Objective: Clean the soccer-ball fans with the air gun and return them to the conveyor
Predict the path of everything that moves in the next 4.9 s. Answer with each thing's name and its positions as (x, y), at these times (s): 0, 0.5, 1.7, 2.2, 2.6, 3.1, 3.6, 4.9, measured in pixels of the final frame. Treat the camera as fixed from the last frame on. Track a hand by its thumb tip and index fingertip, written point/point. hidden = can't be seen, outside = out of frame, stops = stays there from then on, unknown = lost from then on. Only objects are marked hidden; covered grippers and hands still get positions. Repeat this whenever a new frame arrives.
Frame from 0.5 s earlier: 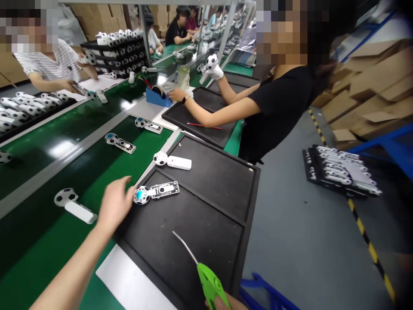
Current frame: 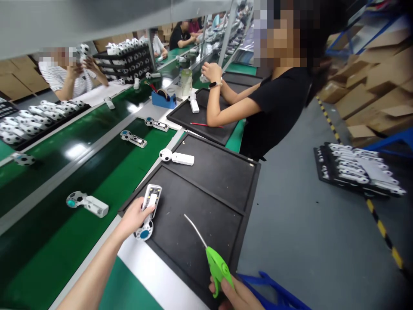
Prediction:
green air gun: hidden outside outside outside outside (127, 295) outside outside
white soccer-ball fan: (149, 212) hidden outside outside outside outside outside outside

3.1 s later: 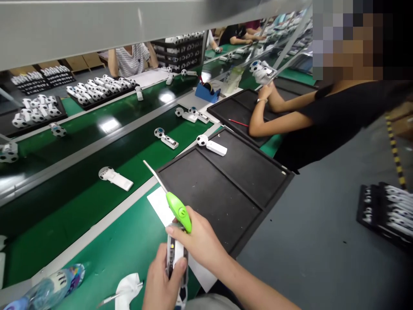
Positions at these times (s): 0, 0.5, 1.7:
green air gun: (179, 211) (184, 223) (206, 282)
white soccer-ball fan: (177, 265) (179, 288) (146, 234)
left hand: (180, 255)/(177, 260) (184, 271)/(181, 271) (144, 218)/(145, 222)
right hand: (168, 229)/(175, 224) (174, 246)/(174, 235) (203, 293)/(201, 288)

